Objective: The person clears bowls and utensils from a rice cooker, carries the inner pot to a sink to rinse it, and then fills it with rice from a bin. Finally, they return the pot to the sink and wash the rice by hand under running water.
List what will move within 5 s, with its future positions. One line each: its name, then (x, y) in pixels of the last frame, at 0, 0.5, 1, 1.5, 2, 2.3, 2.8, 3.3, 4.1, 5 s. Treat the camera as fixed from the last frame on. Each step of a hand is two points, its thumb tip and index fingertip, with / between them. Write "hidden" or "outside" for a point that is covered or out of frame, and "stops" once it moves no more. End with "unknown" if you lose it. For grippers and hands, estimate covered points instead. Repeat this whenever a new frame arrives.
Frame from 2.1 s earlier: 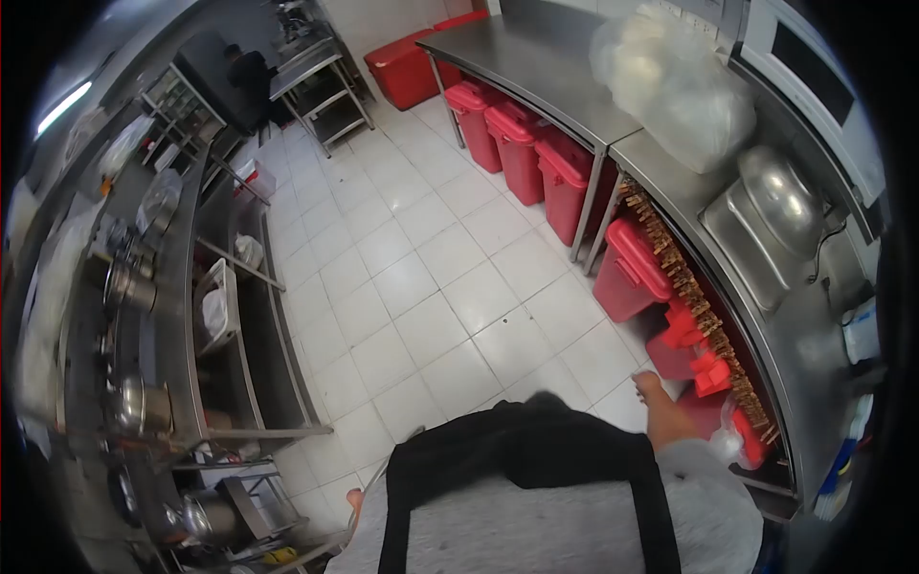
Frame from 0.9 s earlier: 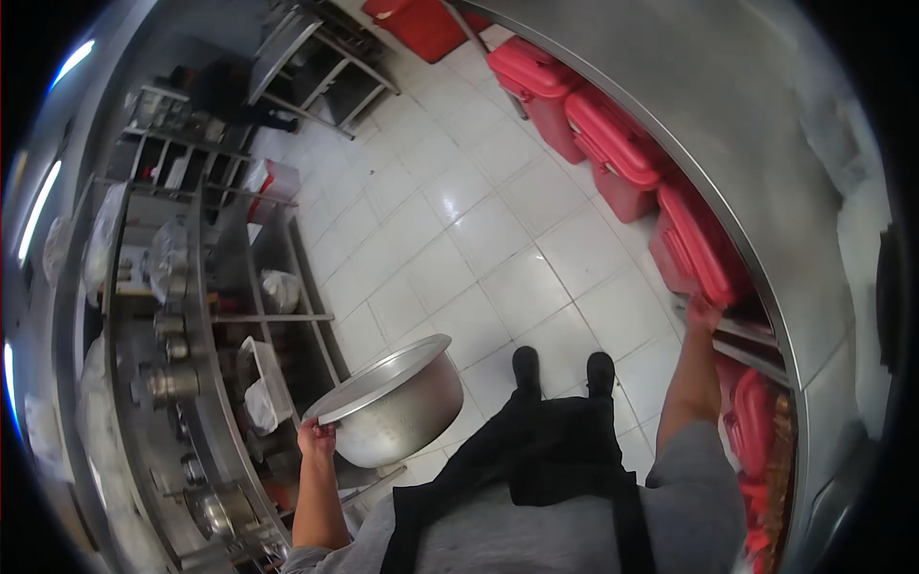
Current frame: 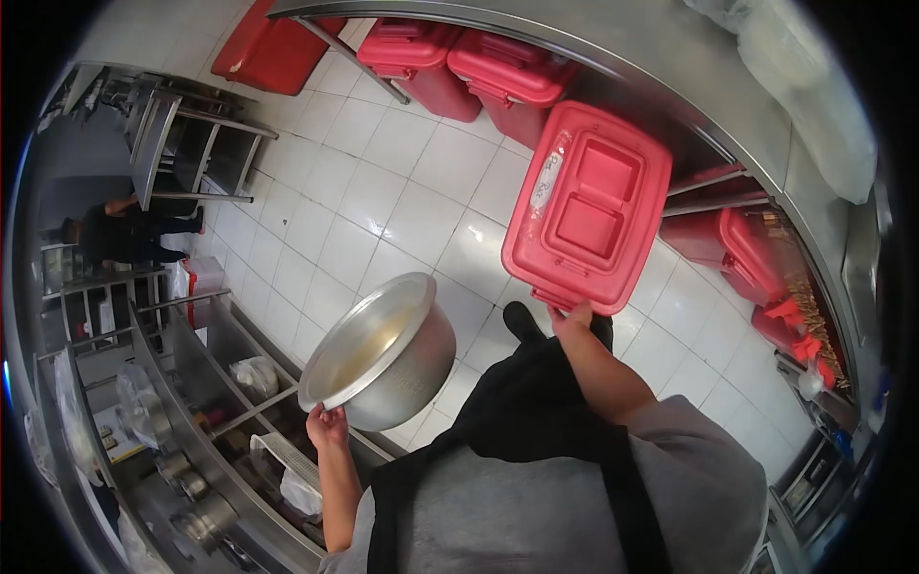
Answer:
large metal rice cooker pot: (379, 353) (379, 382) (362, 369) (379, 360) (400, 374) (410, 386) (391, 313) (465, 271) (456, 293) (459, 288)
red plastic bin lid: (587, 208) (587, 214) (608, 222) (577, 177) (483, 58) (497, 58) stops
steel measuring cup: hidden hidden hidden hidden (574, 184) (574, 184) (574, 184) (574, 184) (583, 165) (565, 238)
left hand: (317, 406)/(320, 401) (319, 412)/(322, 408) (308, 410)/(311, 407) (325, 397)/(328, 392) (348, 434)/(353, 430) (354, 450)/(358, 440) (313, 411)/(299, 391) (391, 370)/(399, 362) (373, 349)/(383, 348) (381, 351)/(390, 348)
right hand: (581, 294)/(578, 291) (626, 303)/(616, 304) (667, 254)/(649, 247) (634, 242)/(620, 230) (546, 63)/(541, 66) (551, 47)/(552, 54) (491, 188)/(486, 213) (560, 251)/(559, 207) (582, 183)/(586, 153) (557, 238)/(551, 225)

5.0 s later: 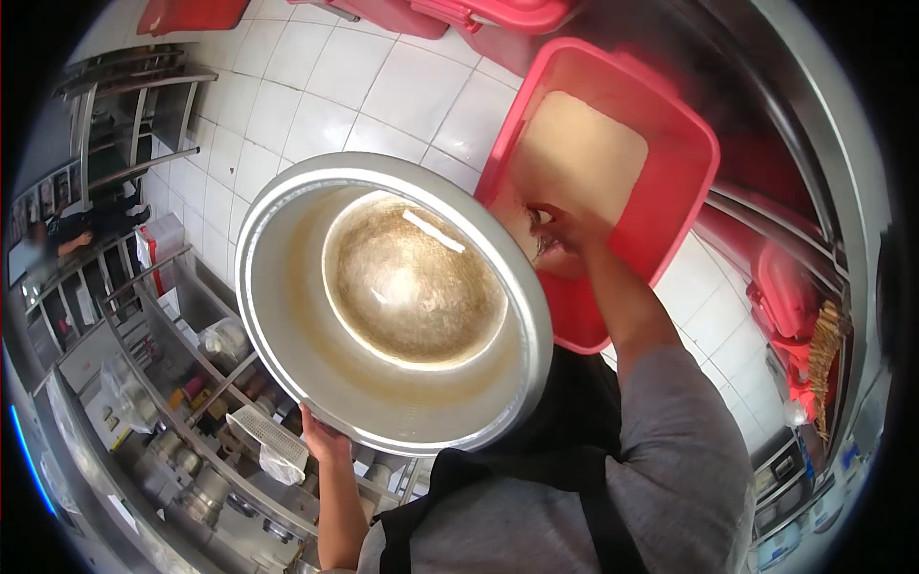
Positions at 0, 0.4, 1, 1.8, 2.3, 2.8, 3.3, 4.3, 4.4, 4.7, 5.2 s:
large metal rice cooker pot: (393, 303) (394, 304) (375, 342) (399, 309) (396, 317) (399, 312) (379, 342) (399, 324) stops
steel measuring cup: (546, 227) (609, 247) (350, 536) (584, 134) (534, 214) (634, 230) (352, 495) (528, 203) (533, 212) (564, 228) (509, 435)
left hand: (302, 404)/(314, 390) (302, 414)/(310, 401) (300, 414)/(312, 415) (300, 406)/(310, 393) (301, 409)/(311, 399) (293, 418)/(303, 405) (295, 419)/(306, 418) (304, 411)/(312, 400) stops
right hand: (533, 232)/(529, 206) (645, 268)/(646, 218) (435, 530)/outside (589, 168)/(572, 130) (525, 227)/(520, 201) (671, 259)/(676, 198) (413, 515)/(370, 570) (526, 219)/(523, 190) (524, 224)/(519, 199) (595, 234)/(589, 195) (540, 478)/(562, 507)

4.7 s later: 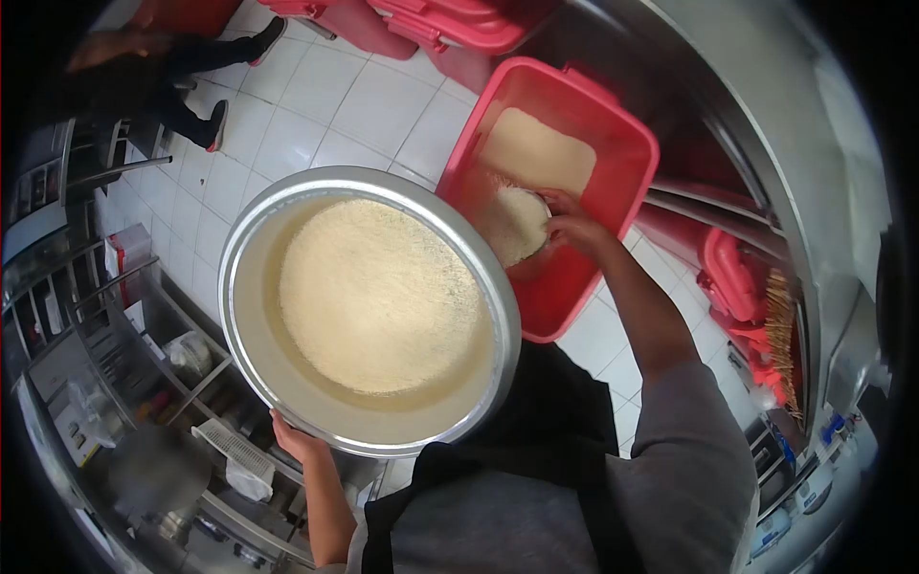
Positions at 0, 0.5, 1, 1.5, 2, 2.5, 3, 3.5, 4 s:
steel measuring cup: (517, 224) (482, 322) (545, 150) (491, 196) (521, 224) (537, 318) (550, 138) (488, 193) (519, 221)
right hand: (545, 226)/(539, 194) (509, 399)/(531, 382) (551, 192)/(541, 148) (493, 209)/(493, 187) (550, 229)/(543, 199) (547, 405)/(600, 358) (558, 184)/(546, 137) (489, 206)/(487, 186) (541, 228)/(534, 196)

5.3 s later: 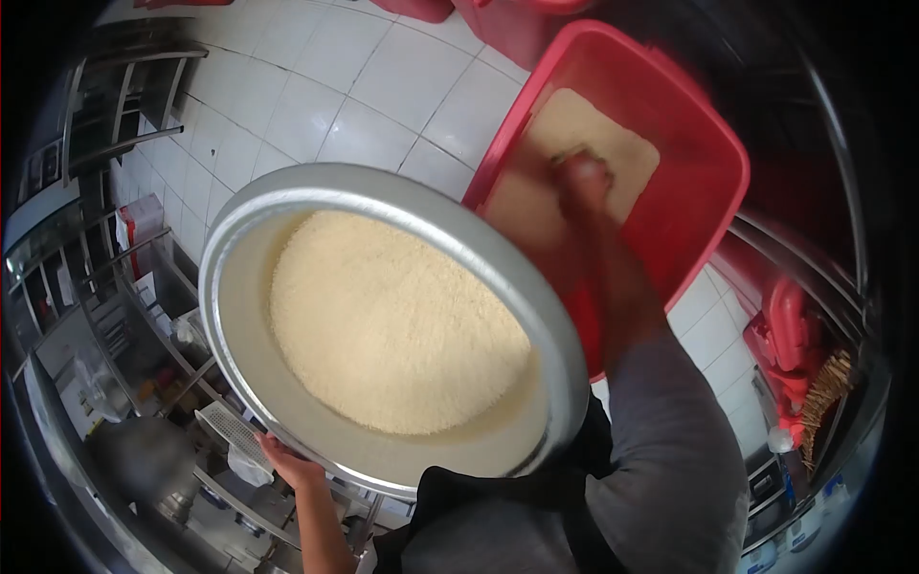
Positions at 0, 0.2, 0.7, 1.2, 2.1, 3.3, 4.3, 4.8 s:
large metal rice cooker pot: (392, 330) (388, 336) (391, 334) (330, 440) (322, 425) (180, 458) (140, 413) (153, 406)
red plastic bin lid: outside outside outside outside outside outside (628, 210) (599, 242)
steel measuring cup: (574, 166) (529, 203) (588, 241) outside (591, 347) hidden hidden hidden
left hand: (257, 435)/(276, 426) (260, 434)/(279, 431) (263, 448)/(281, 442) (251, 474)/(273, 469) (234, 436)/(247, 429) (143, 502)/(149, 489) (98, 459)/(103, 444) (85, 439)/(90, 424)
right hand: (570, 193)/(570, 168) (522, 208)/(526, 191) (622, 257)/(612, 203) outside (368, 320)/(412, 295) outside (674, 396)/(665, 345) (530, 365)/(586, 324)

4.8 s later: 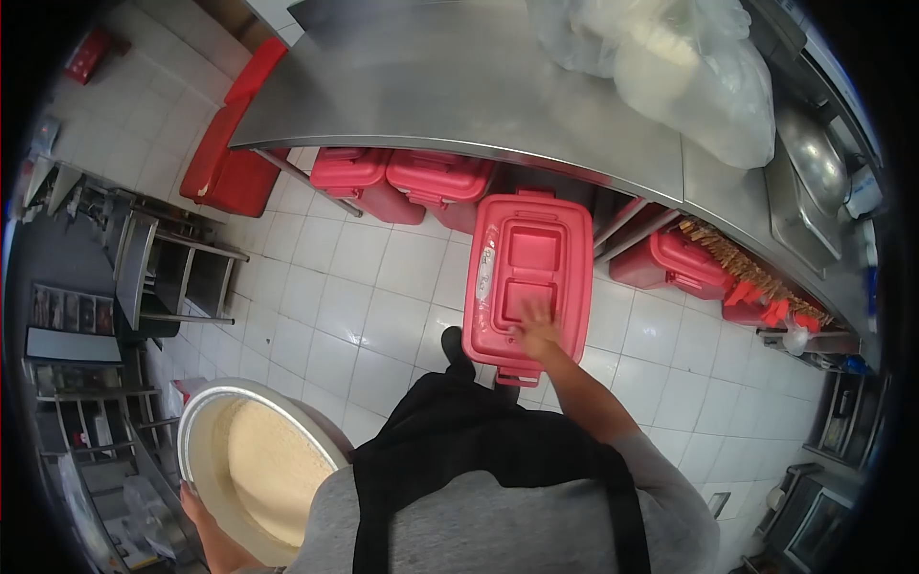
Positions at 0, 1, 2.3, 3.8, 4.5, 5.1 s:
large metal rice cooker pot: (264, 471) (243, 330) (561, 357) (806, 545) hidden hidden
red plastic bin lid: (528, 280) (532, 242) hidden hidden hidden hidden
left hand: (179, 480)/(185, 477) (174, 329)/(182, 332) (632, 230)/(600, 208) unknown
right hand: (519, 330)/(530, 301) (628, 374)/(643, 373) outside outside unknown

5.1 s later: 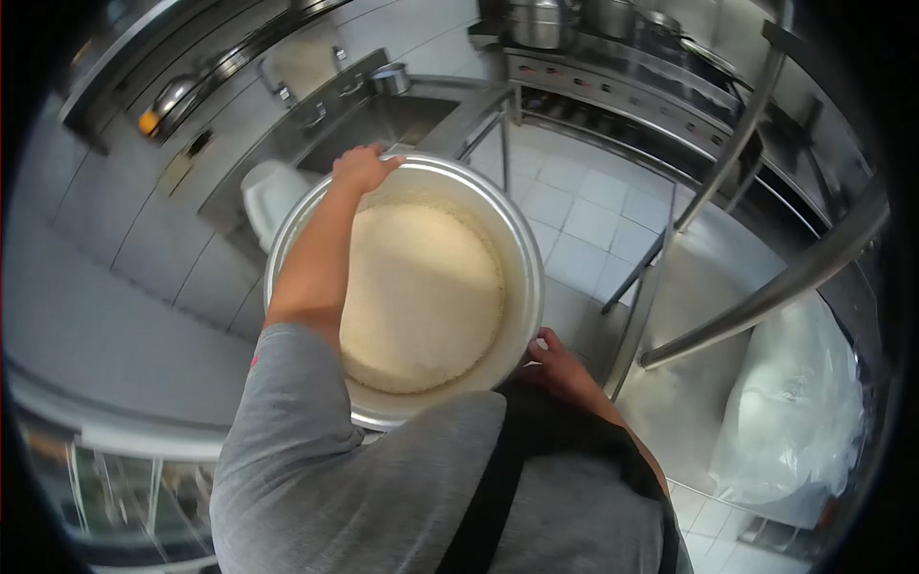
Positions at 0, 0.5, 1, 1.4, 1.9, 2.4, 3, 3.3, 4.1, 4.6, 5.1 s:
large metal rice cooker pot: (405, 290) (438, 183) (452, 113) (437, 82) (413, 79) (408, 91) (408, 87) stops
left hand: (401, 161)/(376, 154) (417, 93)/(395, 92) (396, 72)/(377, 81) (364, 86)/(364, 95) (353, 101)/(357, 107) (368, 103)/(364, 110) (377, 97)/(367, 108) (377, 97)/(365, 110) (381, 98)/(362, 110) (382, 97)/(368, 105) (383, 95)/(371, 102)
right hand: (531, 344)/(527, 338) (541, 209)/(539, 200) (508, 108)/(511, 110) (488, 50)/(489, 52) (424, 48)/(425, 53) (388, 43)/(391, 48) (353, 68)/(359, 74) (337, 52)/(333, 58) (372, 80)/(378, 80) (387, 71)/(390, 75) (389, 70)/(386, 76)

